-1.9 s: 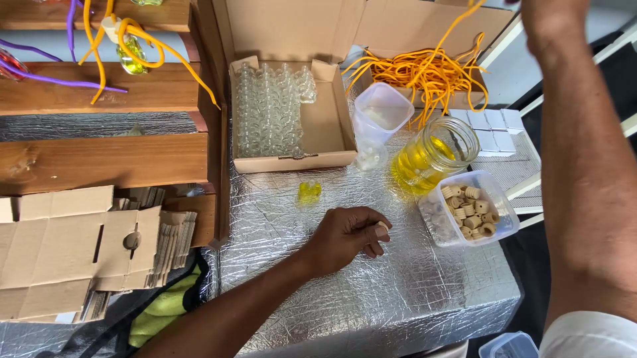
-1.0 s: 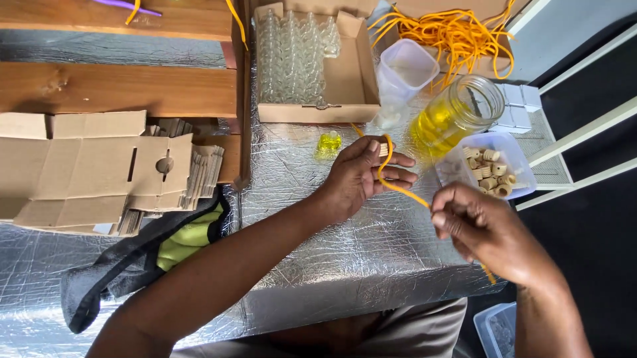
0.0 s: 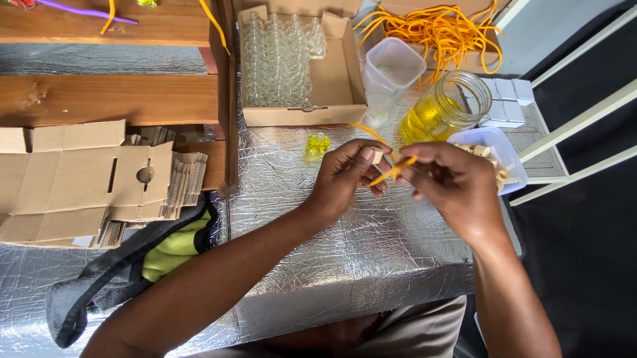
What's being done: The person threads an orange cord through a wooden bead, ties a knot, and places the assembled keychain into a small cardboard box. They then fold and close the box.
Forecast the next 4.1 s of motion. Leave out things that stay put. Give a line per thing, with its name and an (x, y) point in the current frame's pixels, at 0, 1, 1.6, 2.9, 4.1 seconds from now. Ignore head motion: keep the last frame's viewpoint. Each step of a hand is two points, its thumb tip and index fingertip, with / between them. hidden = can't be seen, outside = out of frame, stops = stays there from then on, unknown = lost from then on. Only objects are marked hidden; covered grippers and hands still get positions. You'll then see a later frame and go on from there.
orange cord: (396, 164) (388, 147) (403, 137) (392, 144) (389, 145)
ribbed wooden bead: (376, 156) (361, 145) (368, 151) (361, 145) (366, 153)
left hand: (370, 153)/(388, 150) (356, 144)/(367, 143) (361, 145)/(377, 138) (355, 140)/(368, 136) (358, 141)/(372, 146)
right hand: (407, 174)/(405, 151) (373, 148)/(375, 141) (389, 135)/(387, 123) (382, 140)/(383, 145) (380, 140)/(379, 142)

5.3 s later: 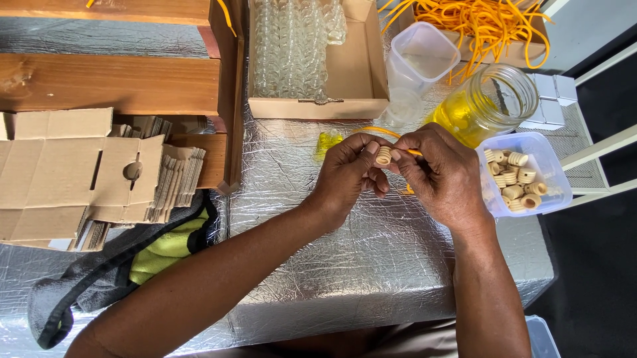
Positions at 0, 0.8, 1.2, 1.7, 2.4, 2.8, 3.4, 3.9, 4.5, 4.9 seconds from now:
orange cord: (412, 151) (413, 152) (412, 152) (413, 149) (395, 137) (412, 156) (399, 138) (396, 137) (408, 152) (398, 138)
right hand: (401, 146)/(401, 152) (400, 148)/(400, 151) (400, 147)/(399, 151) (403, 144)/(401, 149) (395, 148)/(390, 150) stops

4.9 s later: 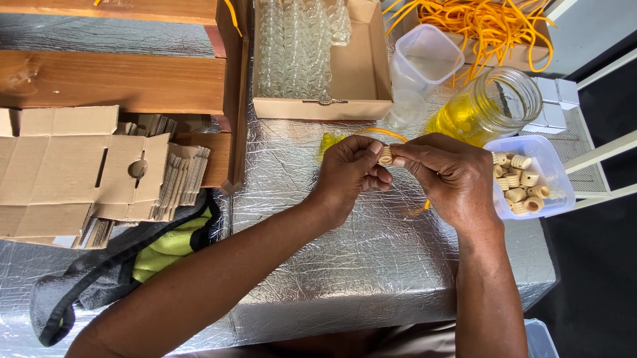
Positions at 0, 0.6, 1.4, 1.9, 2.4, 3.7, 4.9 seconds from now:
orange cord: (402, 139) (423, 166) (427, 165) (431, 143) (430, 142) (441, 167) (421, 170)
ribbed wooden bead: (385, 155) (389, 160) (396, 157) (417, 144) (442, 135) (495, 152) (408, 158)
left hand: (379, 144)/(385, 150) (386, 147)/(387, 155) (386, 150)/(388, 156) (393, 152)/(395, 161) (397, 163)/(392, 168) (388, 185)/(382, 189) (409, 161)/(416, 138)
right hand: (399, 151)/(393, 149) (394, 162)/(393, 155) (402, 156)/(404, 151) (419, 142)/(433, 120) (448, 132)/(464, 114) (505, 144)/(533, 126) (416, 151)/(423, 127)

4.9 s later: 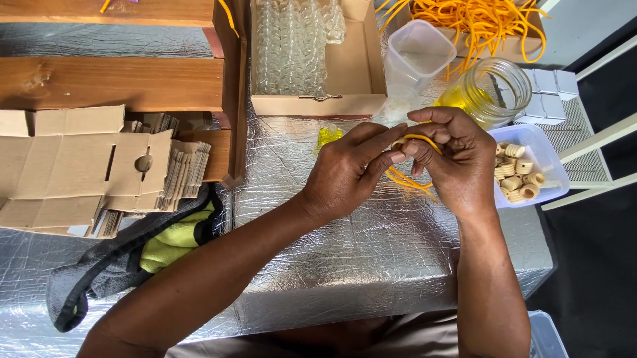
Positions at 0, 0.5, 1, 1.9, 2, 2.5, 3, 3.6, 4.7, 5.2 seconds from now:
orange cord: (413, 159) (391, 179) (378, 158) (364, 145) (366, 152) (377, 180) (362, 146) (355, 147) (348, 143) (348, 140)
ribbed wooden bead: (400, 148) (398, 146) (378, 117) (370, 107) (373, 111) (386, 122) (339, 77) (331, 77) (323, 75) (318, 72)
left hand: (400, 151)/(406, 129) (398, 148)/(402, 128) (377, 122)/(381, 112) (363, 108)/(372, 100) (370, 111)/(379, 102) (388, 130)/(381, 114) (337, 77)/(338, 84) (324, 71)/(335, 82) (314, 70)/(325, 80) (308, 69)/(322, 77)
right hand: (408, 141)/(415, 118) (411, 133)/(408, 127) (375, 148)/(382, 147) (368, 151)/(376, 151) (394, 133)/(398, 125) (373, 161)/(367, 163) (361, 175)/(356, 183) (357, 176)/(354, 189) (355, 182)/(349, 186) (357, 182)/(345, 176)

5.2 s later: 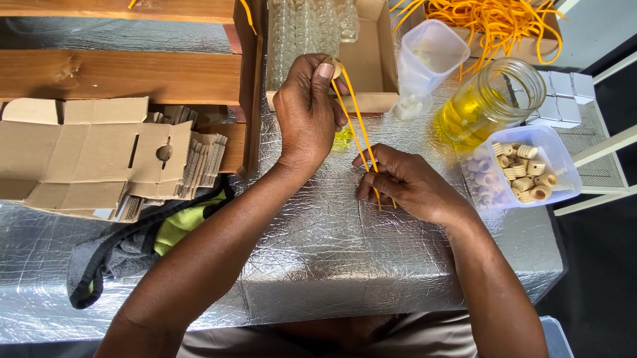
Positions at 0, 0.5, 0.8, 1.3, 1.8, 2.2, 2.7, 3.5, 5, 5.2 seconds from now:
orange cord: (359, 135) (359, 121) (377, 122) (389, 142) (399, 157) (400, 155) (406, 155) (405, 162) (352, 164) (353, 162)
ribbed wooden bead: (331, 68) (334, 67) (357, 76) (377, 104) (395, 133) (412, 128) (394, 137) (303, 169) stops
left hand: (323, 64)/(336, 72) (329, 62)/(342, 72) (353, 78)/(366, 73) (371, 106)/(383, 93) (388, 135)/(393, 125) (378, 122)/(387, 108) (390, 133)/(390, 119) (388, 180)/(390, 165) (379, 161)/(383, 159) (382, 153)/(387, 152)
right hand: (366, 177)/(355, 171) (375, 173)/(361, 174) (387, 158)/(381, 155) (411, 157)/(391, 135) (397, 139)/(396, 118) (407, 133)/(411, 117) (395, 150)/(401, 124) (428, 148)/(408, 141) (411, 159)/(408, 155) (406, 151)/(404, 143)

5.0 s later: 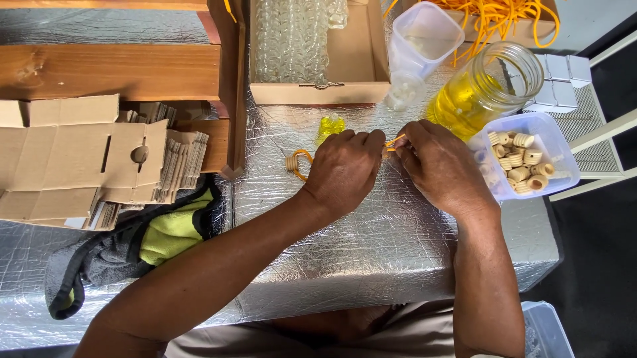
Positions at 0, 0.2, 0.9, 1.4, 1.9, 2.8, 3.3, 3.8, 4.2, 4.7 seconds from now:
left hand: (371, 155)/(375, 153) (374, 147)/(379, 145) (377, 143)/(385, 141) (398, 147)/(392, 163) (398, 155)/(393, 162) (393, 156)/(387, 166) stops
right hand: (405, 152)/(401, 147) (399, 144)/(397, 135) (401, 126)/(396, 129) (489, 120)/(475, 122) (502, 168)/(483, 150) (506, 181)/(497, 185) (523, 181)/(513, 178) (492, 195)/(489, 190) (504, 195)/(488, 193) (497, 196)/(492, 194)

